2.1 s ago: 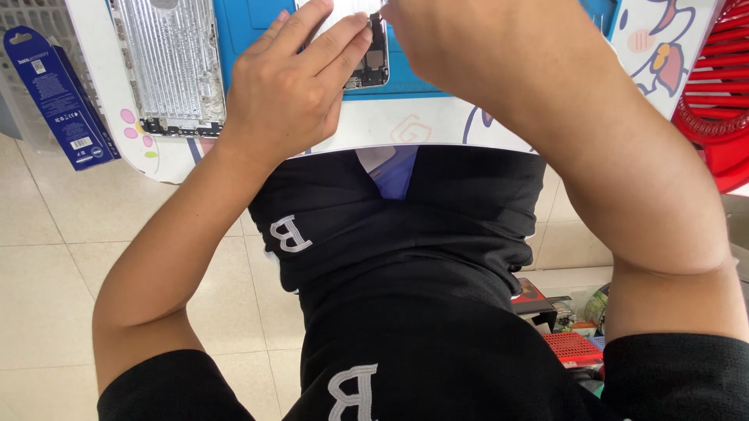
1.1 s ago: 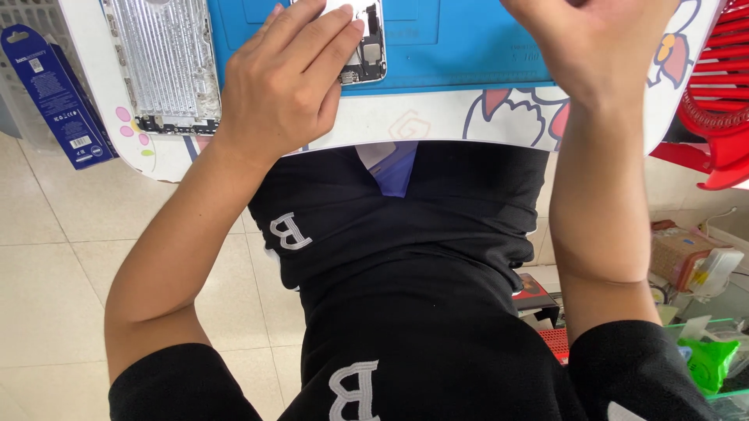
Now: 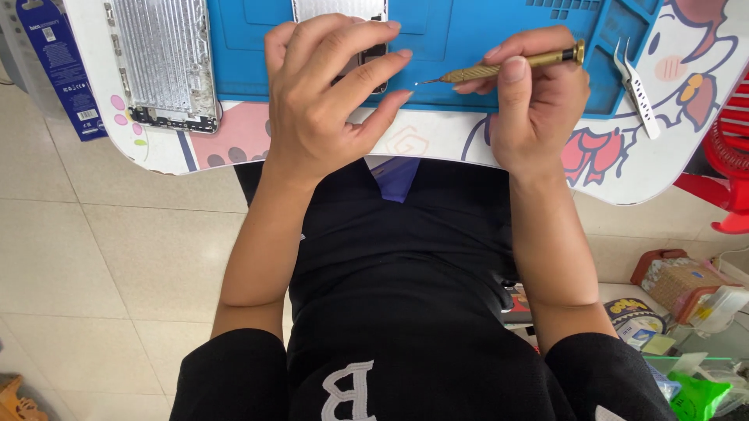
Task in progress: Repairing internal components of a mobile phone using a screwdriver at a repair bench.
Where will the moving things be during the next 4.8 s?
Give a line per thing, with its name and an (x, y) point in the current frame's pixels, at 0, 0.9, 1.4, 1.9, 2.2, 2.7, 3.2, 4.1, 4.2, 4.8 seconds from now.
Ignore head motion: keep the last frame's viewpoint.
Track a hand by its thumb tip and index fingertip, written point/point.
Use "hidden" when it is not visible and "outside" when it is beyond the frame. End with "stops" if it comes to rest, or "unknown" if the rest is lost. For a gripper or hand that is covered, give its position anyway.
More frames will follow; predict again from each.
gold precision screwdriver: (503, 68) (496, 73) (497, 76) (504, 74) (498, 99) (489, 95) (487, 91) (489, 47) (466, 35) (423, 26)
left hand: (397, 97)/(400, 65) (405, 94)/(402, 93) (401, 92)/(396, 91) (400, 87)/(418, 74) (411, 93)/(417, 78) (410, 93)/(410, 87) (407, 93)/(406, 87) (346, 92)/(346, 37) (351, 89)/(344, 32) (363, 91)/(349, 22)
right hand: (513, 59)/(498, 60) (498, 66)/(487, 63) (502, 71)/(496, 60) (511, 68)/(504, 65) (503, 104)/(499, 85) (488, 99)/(485, 81) (484, 96)/(483, 77) (473, 53)/(481, 43) (473, 25)/(473, 27) (389, 31)/(400, 14)

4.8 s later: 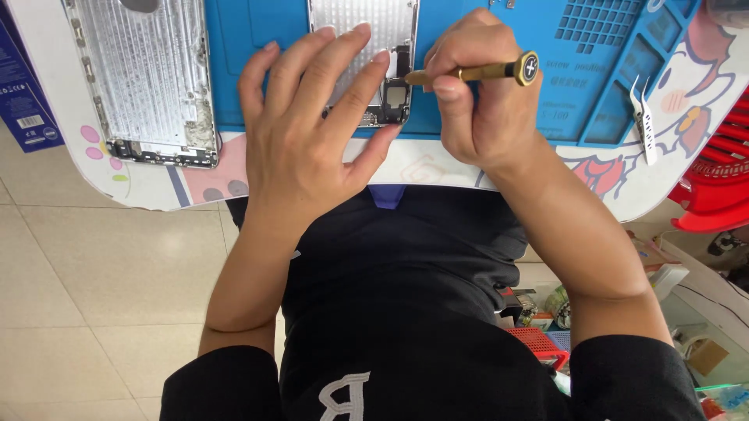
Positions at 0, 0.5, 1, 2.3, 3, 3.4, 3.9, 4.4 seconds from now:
gold precision screwdriver: (470, 74) (468, 78) (460, 91) (468, 97) (465, 100) (491, 92) (481, 98) (480, 97)
left hand: (389, 127)/(383, 58) (392, 126)/(387, 58) (393, 127)/(386, 66) (397, 130)/(384, 72) (403, 127)/(387, 63) (398, 122)/(380, 87) (383, 106)/(379, 92) (381, 104)/(379, 95)
right hand: (433, 76)/(444, 56) (423, 81)/(438, 67) (416, 96)/(437, 75) (439, 88)/(446, 81) (430, 90)/(434, 81) (468, 99)/(467, 78) (453, 107)/(454, 87) (454, 103)/(455, 84)

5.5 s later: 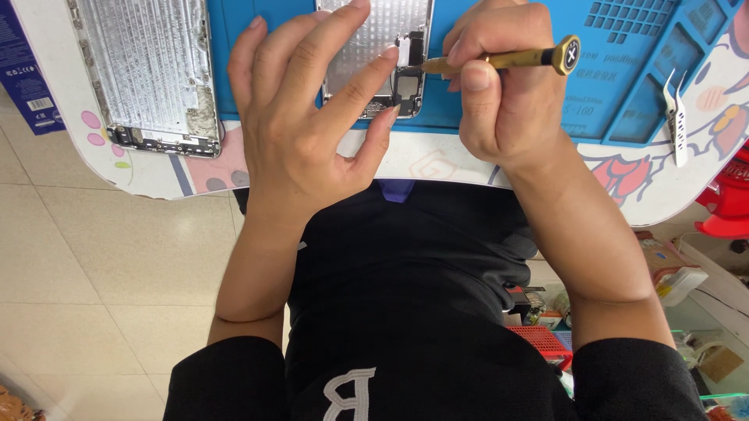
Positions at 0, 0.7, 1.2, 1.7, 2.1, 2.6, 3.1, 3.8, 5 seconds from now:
gold precision screwdriver: (496, 61) (475, 70) (479, 68) (487, 62) (487, 76) (486, 74) (507, 36) (509, 49) (467, 96)
left hand: (387, 112)/(393, 59) (380, 111)/(392, 62) (387, 94)/(387, 75) (386, 93)/(376, 88) (394, 101)/(369, 102) (393, 99)/(367, 100) (396, 107)/(390, 42) (406, 109)/(396, 27) (408, 102)/(401, 24)
right hand: (467, 63)/(466, 46) (442, 64)/(450, 57) (450, 78)/(452, 62) (465, 69)/(464, 48) (458, 88)/(462, 65) (456, 87)/(462, 61) (495, 47)/(488, 36) (472, 70)/(468, 32) (412, 117)/(430, 60)

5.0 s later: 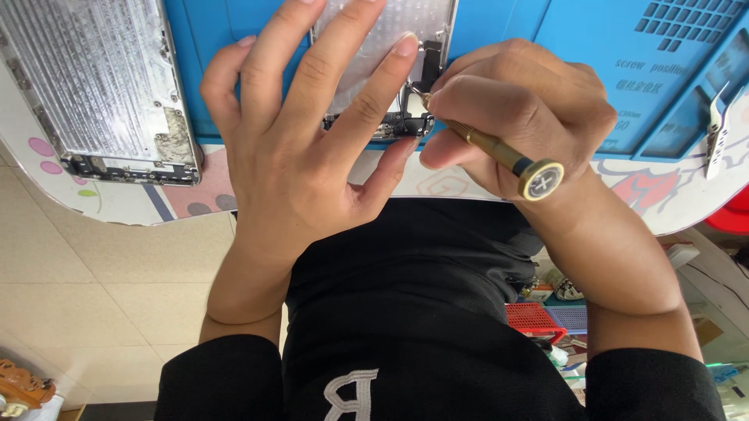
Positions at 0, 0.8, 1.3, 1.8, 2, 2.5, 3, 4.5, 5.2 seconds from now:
gold precision screwdriver: (489, 143) (483, 116) (450, 133) (472, 117) (474, 121) (479, 130) (621, 139) (650, 123) (650, 123)
left hand: (416, 133)/(411, 47) (405, 147)/(412, 69) (392, 154)/(397, 90) (399, 148)/(395, 87) (399, 152)/(401, 88) (406, 157)/(405, 95) (386, 174)/(413, 126) (372, 140)/(416, 119) (372, 146)/(418, 120)
right hand: (422, 163)/(446, 95) (483, 146)/(501, 141) (437, 142)/(523, 133) (463, 132)/(525, 129) (446, 140)/(515, 130) (440, 143)/(486, 121) (577, 142)/(609, 138) (456, 164)/(449, 133) (429, 167)/(432, 139)

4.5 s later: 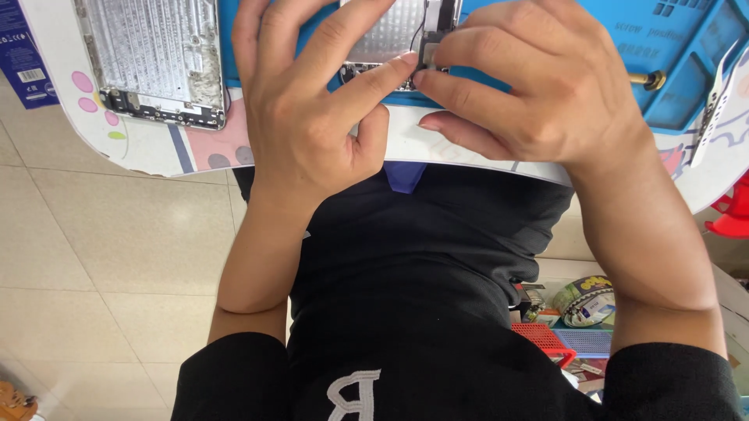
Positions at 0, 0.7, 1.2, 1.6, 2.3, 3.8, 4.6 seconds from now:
right hand: (444, 113)/(436, 78) (419, 115)/(421, 83) (425, 118)/(432, 84) (426, 115)/(436, 81) (435, 117)/(436, 80) (434, 132)/(439, 87) (419, 138)/(436, 85)

